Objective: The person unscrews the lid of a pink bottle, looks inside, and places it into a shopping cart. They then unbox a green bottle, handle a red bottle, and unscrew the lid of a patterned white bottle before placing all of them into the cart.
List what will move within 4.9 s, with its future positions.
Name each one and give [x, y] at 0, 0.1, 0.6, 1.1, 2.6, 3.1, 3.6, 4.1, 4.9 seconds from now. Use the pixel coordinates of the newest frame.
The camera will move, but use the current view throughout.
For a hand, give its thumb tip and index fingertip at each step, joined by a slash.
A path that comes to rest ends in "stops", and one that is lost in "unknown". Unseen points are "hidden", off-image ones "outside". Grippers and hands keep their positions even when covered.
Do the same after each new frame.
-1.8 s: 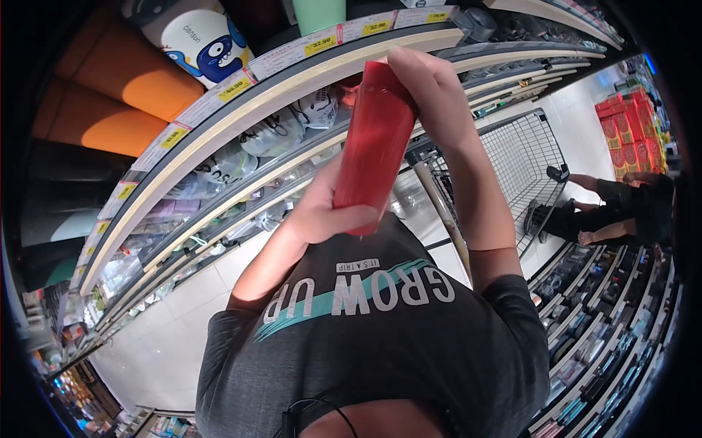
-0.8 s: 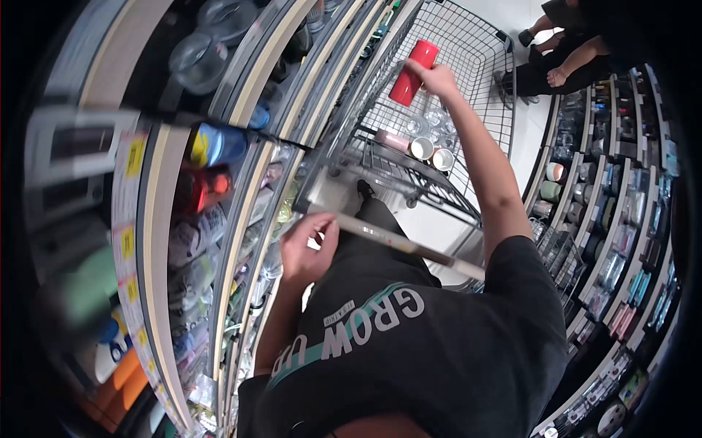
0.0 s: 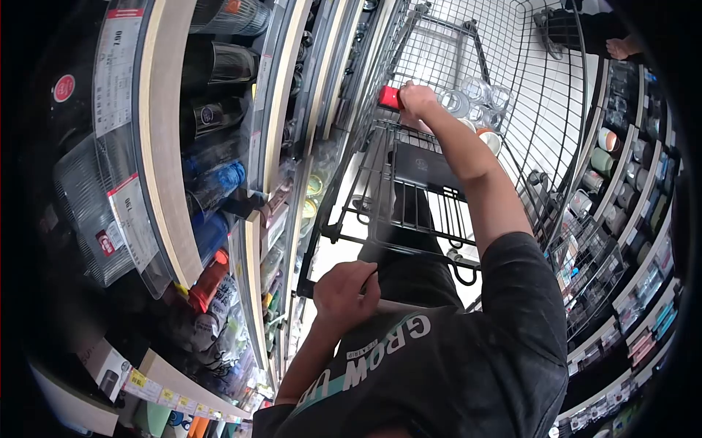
red bottle: [394, 99] [393, 98] [420, 75] [397, 91] [332, 242] stops
wire shopping cart: [461, 126] [460, 127] [456, 126] [444, 119] [450, 170] [426, 210] [411, 246] [407, 265] [374, 294]
left hand: [372, 272]/[373, 266] [373, 272]/[374, 265] [373, 270]/[373, 263] [370, 268]/[369, 260] [370, 338]/[346, 323] [356, 345]/[332, 332] [348, 359]/[328, 344] [346, 364]/[328, 353] [336, 377]/[320, 367]
right hand: [405, 109]/[408, 97] [406, 108]/[407, 97] [407, 68]/[425, 79] [384, 83]/[402, 95] [414, 280]/[428, 264] [392, 302]/[404, 293] [379, 317]/[390, 309] [375, 326]/[383, 317] [362, 342]/[374, 336]

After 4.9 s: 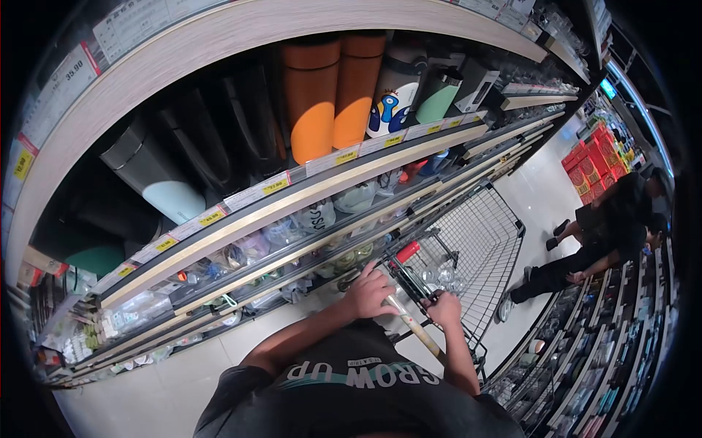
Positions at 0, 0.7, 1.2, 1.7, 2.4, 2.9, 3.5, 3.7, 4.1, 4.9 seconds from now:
white cartoon-patterned bottle: [394, 101] [394, 101] [394, 101] [392, 106] [416, 226] [379, 259] [378, 277] [378, 286] [369, 297] [358, 301]
blue and white flip-top lid: [405, 61] [405, 61] [405, 61] [404, 63] [476, 190] [398, 212] [391, 229] [390, 234] [381, 278] [369, 280]
wire shopping cart: [457, 261] [455, 261] [462, 258] [449, 254] [474, 256] stops
left hand: [397, 314]/[393, 291] [388, 317]/[383, 295] [395, 306]/[392, 289] [371, 293]/[374, 281] [411, 265]/[391, 204] [401, 285]/[379, 234] [390, 311]/[380, 251] [391, 316]/[382, 254] [375, 311]/[364, 257] [370, 305]/[360, 256]
right hand: [424, 302]/[433, 301] [419, 306]/[426, 306] [442, 234]/[455, 219] [390, 85]/[421, 61] [438, 239]/[494, 162] [395, 234]/[407, 203] [397, 249]/[386, 183] [393, 263]/[383, 181] [400, 328]/[368, 204] [381, 327]/[355, 215]

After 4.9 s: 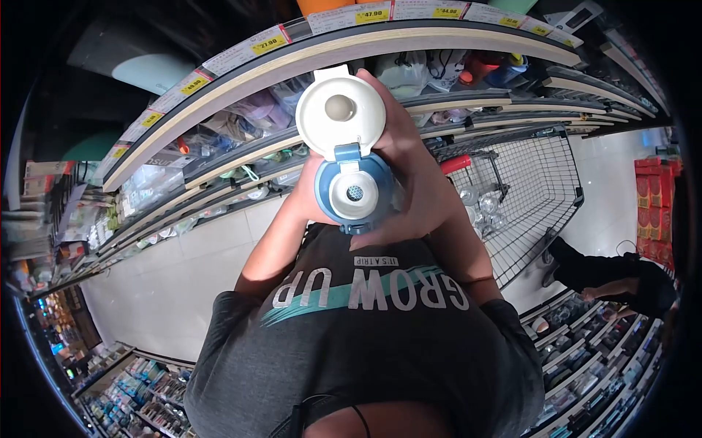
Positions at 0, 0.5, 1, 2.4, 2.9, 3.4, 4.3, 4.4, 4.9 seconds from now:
white cartoon-patterned bottle: [353, 203] [330, 185] [353, 171] [359, 173] [361, 169] [353, 167] [360, 151] stops
blue and white flip-top lid: [352, 178] [343, 168] [361, 150] [380, 142] [392, 153] [368, 122] [393, 122] [393, 133] [383, 122]
left hand: [367, 212]/[372, 145] [345, 168]/[366, 131] [372, 193]/[376, 136] [372, 211]/[373, 145] [378, 187]/[369, 115] [372, 219]/[389, 150] [368, 173]/[356, 116] stops
right hand: [357, 250]/[355, 80] [326, 211]/[325, 166] [331, 177]/[345, 131] [355, 162]/[358, 116] [354, 158]/[369, 115] [351, 159]/[375, 55] [375, 141]/[386, 88] [379, 161]/[370, 96] [364, 162]/[363, 93]

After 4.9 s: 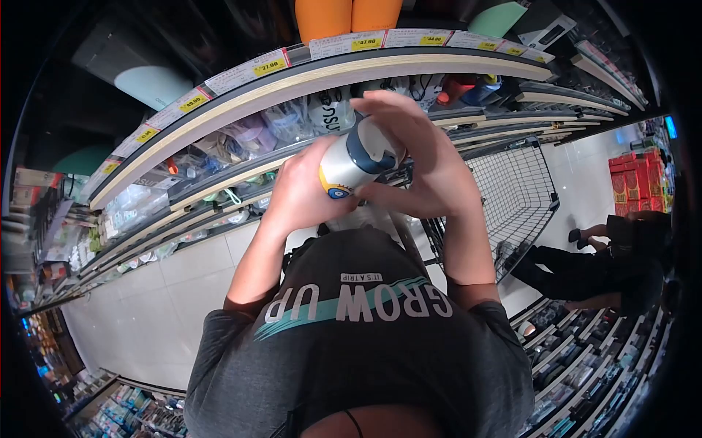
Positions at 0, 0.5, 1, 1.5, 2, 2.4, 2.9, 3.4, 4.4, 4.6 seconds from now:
white cartoon-patterned bottle: [344, 173] [348, 190] [329, 189] [325, 185] [336, 181] [340, 186] [341, 192] [337, 196] [347, 166] [350, 170]
blue and white flip-top lid: [375, 143] [437, 136] [411, 152] [418, 148] [419, 152] [416, 151] [410, 151] [420, 136] [369, 128] [376, 132]
left hand: [357, 195]/[347, 142] [354, 220]/[356, 160] [355, 193]/[339, 145] [354, 192]/[332, 140] [357, 188]/[337, 141] [357, 217]/[348, 161] [352, 226]/[350, 168] [333, 218]/[346, 166] [370, 178]/[345, 134] [371, 199]/[363, 151]
right hand: [364, 180]/[364, 118] [450, 138]/[426, 90] [440, 131]/[398, 112] [445, 128]/[407, 107] [449, 133]/[409, 112] [452, 132]/[406, 112] [443, 127]/[397, 112] [452, 113]/[411, 100] [342, 143]/[352, 110] [359, 146]/[366, 100]

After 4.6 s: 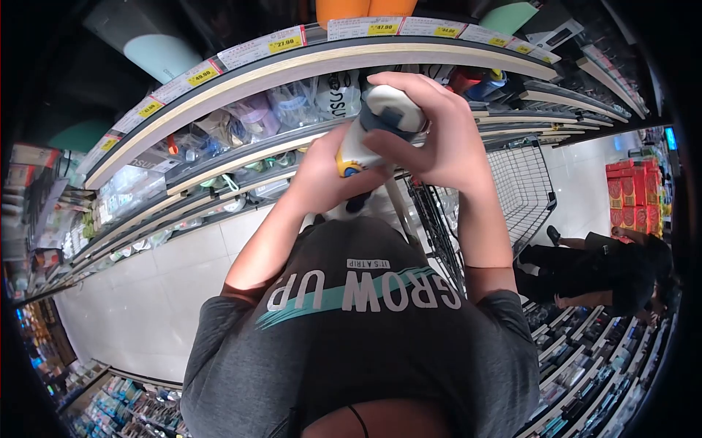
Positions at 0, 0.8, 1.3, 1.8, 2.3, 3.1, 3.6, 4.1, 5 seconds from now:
white cartoon-patterned bottle: [361, 151] [377, 139] [387, 177] [380, 174] [376, 138] [381, 169] [378, 160] [374, 169] [420, 138]
blue and white flip-top lid: [393, 112] [405, 100] [417, 107] [405, 105] [400, 98] [405, 108] [401, 113] [393, 114] hidden
left hand: [383, 180]/[375, 133] [403, 161]/[379, 120] [372, 158]/[417, 157] [380, 161]/[406, 148] [397, 161]/[380, 131] [402, 174]/[402, 140] [404, 174]/[388, 132] [394, 178]/[392, 143] [411, 107]/[428, 102]
right hand: [375, 124]/[384, 80] [379, 106]/[387, 73] [440, 136]/[383, 74] [448, 104]/[399, 35] [379, 99]/[384, 70] [388, 104]/[380, 90] [380, 104]/[382, 91] [371, 135]/[385, 93] [456, 121]/[409, 108]

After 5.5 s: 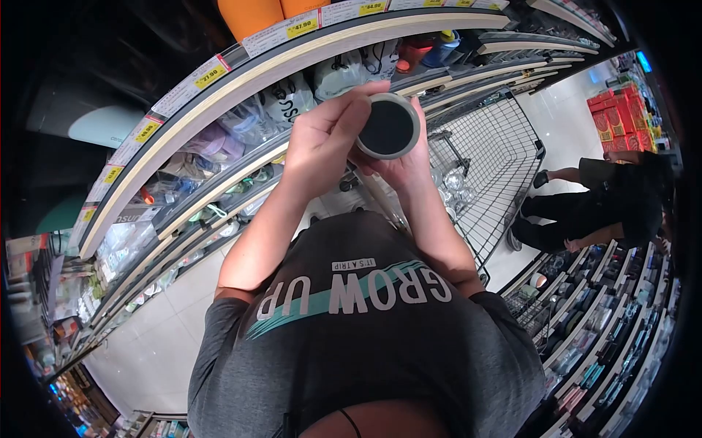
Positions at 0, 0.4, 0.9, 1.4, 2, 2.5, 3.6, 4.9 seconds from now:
white cartoon-patterned bottle: [386, 127] [386, 121] [368, 121] [371, 131] [381, 137] [385, 137] [392, 151] [423, 160]
blue and white flip-top lid: hidden [435, 78] [417, 68] [417, 71] [429, 71] [432, 74] [428, 123] [438, 148]
left hand: [363, 98]/[384, 90] [343, 143]/[353, 116] [362, 163]/[331, 103] [370, 182]/[341, 109] [381, 204]/[357, 127] [380, 205]/[364, 124] [375, 185]/[371, 131] [401, 173]/[403, 154]
right hand: [422, 98]/[368, 95] [429, 77]/[425, 61] [393, 81]/[427, 49] [408, 82]/[401, 56] [438, 91]/[402, 51] [442, 90]/[394, 69] [392, 146]/[401, 130] [424, 148]/[430, 161]

